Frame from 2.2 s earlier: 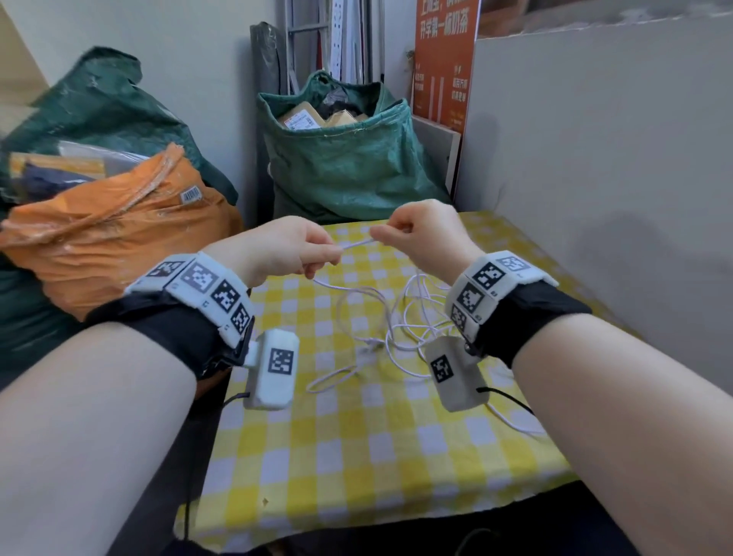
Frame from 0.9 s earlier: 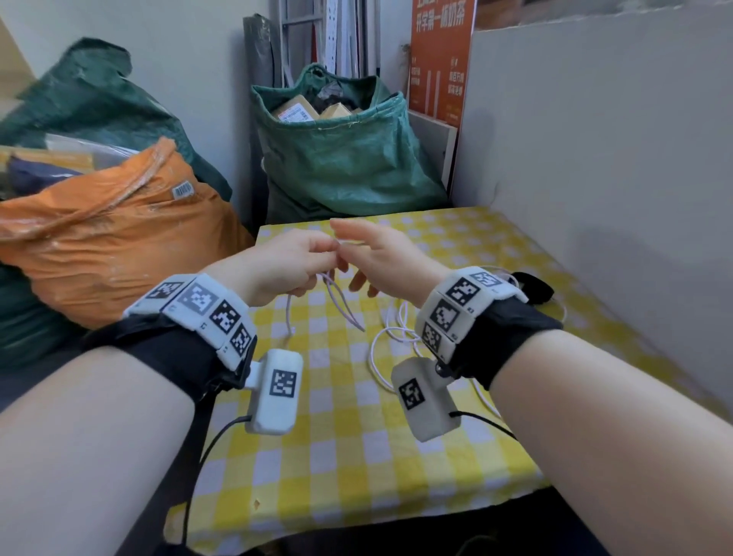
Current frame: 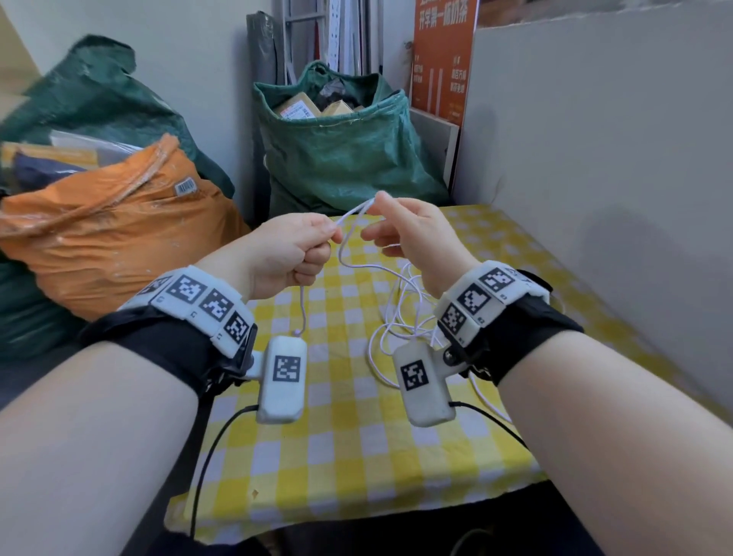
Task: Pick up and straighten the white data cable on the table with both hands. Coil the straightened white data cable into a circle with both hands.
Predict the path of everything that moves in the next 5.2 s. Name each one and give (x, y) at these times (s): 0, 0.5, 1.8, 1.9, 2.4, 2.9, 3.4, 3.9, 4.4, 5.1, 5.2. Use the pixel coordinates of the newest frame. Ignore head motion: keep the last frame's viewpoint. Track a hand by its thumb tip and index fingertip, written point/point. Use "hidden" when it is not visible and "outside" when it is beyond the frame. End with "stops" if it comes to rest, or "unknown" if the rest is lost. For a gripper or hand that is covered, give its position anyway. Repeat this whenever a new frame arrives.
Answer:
white data cable: (384, 268) (399, 225) (362, 264) (354, 275) (357, 364) (380, 346) (371, 287) (389, 315) (395, 310) (348, 320) (353, 317)
left hand: (334, 223)/(339, 242) (286, 176)/(294, 194) (196, 208)/(203, 194) (201, 195)/(207, 184) (331, 246)/(359, 256) (362, 270)/(374, 294) (344, 280)/(329, 304) (358, 312)/(362, 343) (329, 314)/(332, 332) (278, 319)/(282, 336) (292, 324)/(295, 339)
right hand: (377, 199)/(365, 215) (439, 233)/(426, 241) (405, 263)/(414, 279) (394, 271)/(406, 287) (302, 301)/(338, 320) (354, 290)/(371, 302) (389, 277)/(392, 281) (408, 293)/(397, 316) (439, 303)/(443, 328) (396, 320)/(398, 339) (401, 313)/(402, 333)

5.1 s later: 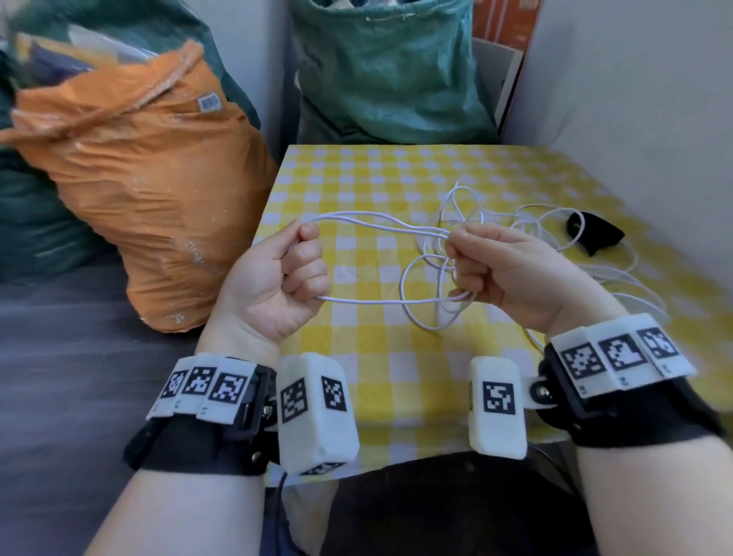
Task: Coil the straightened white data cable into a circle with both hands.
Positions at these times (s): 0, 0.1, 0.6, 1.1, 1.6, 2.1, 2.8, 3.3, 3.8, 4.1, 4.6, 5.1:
white data cable: (389, 225) (396, 223) (404, 226) (403, 217) (374, 206) (384, 236) (396, 232) (403, 252) (408, 230) (436, 229) (413, 209) (410, 210)
left hand: (306, 220)/(311, 233) (322, 228)/(326, 239) (308, 223)/(313, 242) (302, 213)/(312, 228) (247, 194)/(245, 209) (321, 169)/(338, 178) (321, 183)/(335, 195) (351, 199)/(364, 216) (395, 222)/(405, 239) (410, 236)/(406, 260) (354, 209)/(372, 224) (355, 217)/(375, 231)
right hand: (447, 233)/(449, 253) (452, 228)/(453, 247) (471, 234)/(466, 239) (462, 227)/(462, 237) (523, 202)/(525, 231) (436, 256)/(422, 254) (461, 240)/(475, 230) (439, 236)/(435, 228) (423, 236)/(424, 228) (467, 211)/(478, 208) (468, 241)/(458, 208) (467, 220)/(466, 223)

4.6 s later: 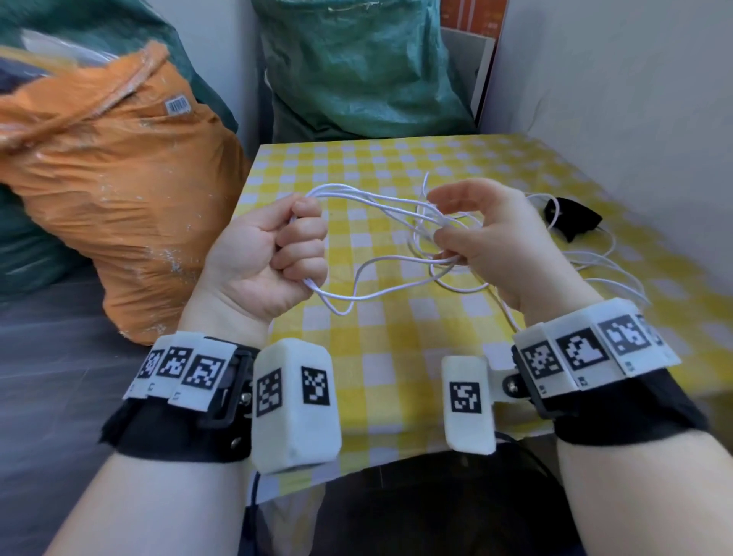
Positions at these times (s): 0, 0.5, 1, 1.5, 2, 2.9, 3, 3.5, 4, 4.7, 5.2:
white data cable: (378, 203) (375, 204) (384, 213) (376, 213) (380, 229) (379, 197) (381, 199) (382, 209) (376, 207) (385, 224) (378, 206)
left hand: (317, 206)/(333, 220) (319, 215)/(338, 228) (338, 217)/(352, 233) (344, 219)/(354, 237) (337, 217)/(349, 232) (310, 217)/(309, 226) (311, 221)/(319, 229) (317, 216)/(338, 225) (318, 218)/(332, 230) (348, 218)/(339, 236) (298, 209)/(310, 219)
right hand: (439, 234)/(426, 199) (437, 211)/(434, 214) (411, 218)/(386, 242) (466, 193)/(461, 213) (398, 196)/(398, 232) (442, 197)/(444, 211) (448, 194)/(446, 208) (436, 212)/(401, 244) (418, 216)/(400, 247) (407, 232)/(402, 263) (414, 219)/(416, 250)

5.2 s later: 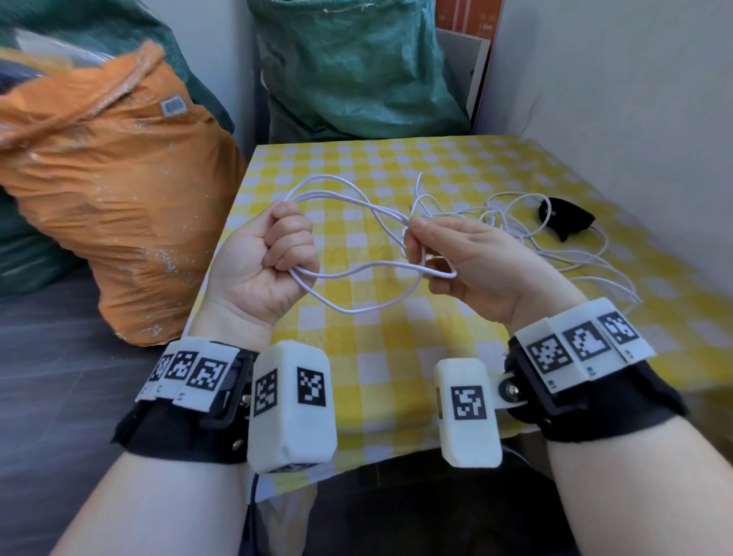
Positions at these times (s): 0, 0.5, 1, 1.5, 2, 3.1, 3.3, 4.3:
white data cable: (372, 206) (365, 198) (360, 203) (358, 212) (358, 209) (399, 264) (404, 294) (380, 195)
left hand: (293, 210)/(305, 219) (282, 201)/(302, 213) (276, 206)/(291, 216) (270, 199)/(288, 209) (289, 191)/(289, 219) (353, 211)/(332, 250) (358, 209)/(338, 252) (308, 201)/(308, 222)
right hand: (408, 219)/(410, 249) (385, 211)/(415, 228) (372, 290)/(396, 274) (354, 319)/(359, 316) (354, 267)/(366, 279) (436, 221)/(439, 143) (362, 257)/(350, 233) (443, 193)/(443, 214)

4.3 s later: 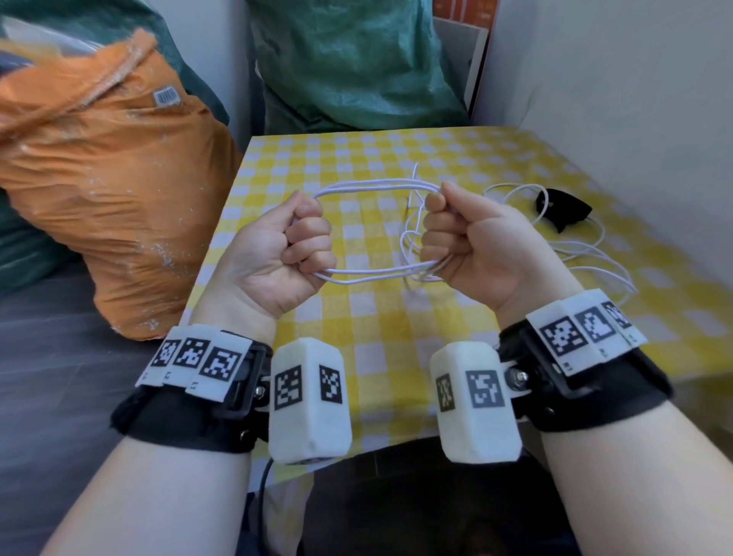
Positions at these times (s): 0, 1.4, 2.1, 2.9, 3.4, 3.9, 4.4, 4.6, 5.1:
white data cable: (376, 185) (392, 33) (382, 286) (396, 46) (419, 68) (398, 142) (384, 190) (389, 200) (411, 304)
left hand: (303, 192)/(303, 212) (307, 11)/(266, 58) (434, 8)/(403, 121) outside/(255, 28) outside (278, 7)/(287, 37) (268, 28)/(276, 55) (272, 42)/(281, 66) (406, 128)/(408, 168)
right hand: (439, 183)/(439, 204) (485, 15)/(528, 88) (418, 22)/(460, 105) (471, 71)/(493, 144) (410, 80)/(363, 242) (457, 113)/(488, 96) (479, 81)/(440, 119) (478, 74)/(470, 142) (439, 112)/(475, 144)

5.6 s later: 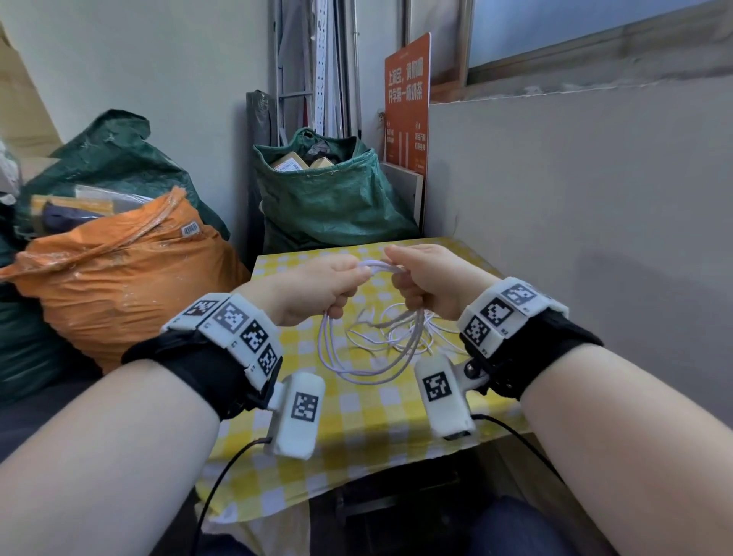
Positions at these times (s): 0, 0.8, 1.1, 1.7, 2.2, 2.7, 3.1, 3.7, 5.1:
white data cable: (369, 369) (388, 356) (377, 363) (368, 319) (356, 348) (358, 319) (352, 309) (348, 305) (359, 323)
left hand: (371, 269)/(364, 286) (363, 296)/(365, 297) (366, 256)/(353, 278) (315, 242)/(309, 271) (357, 247)/(343, 274) (312, 237)/(305, 255) (301, 234)/(294, 249) (289, 240)/(287, 254) (326, 257)/(311, 270)
right hand: (383, 247)/(385, 267) (380, 259)/(395, 278) (367, 255)/(379, 281) (392, 256)/(400, 275) (357, 253)/(372, 283) (378, 259)/(389, 286) (366, 278)/(376, 287) (366, 297)/(381, 294) (401, 245)/(406, 268)

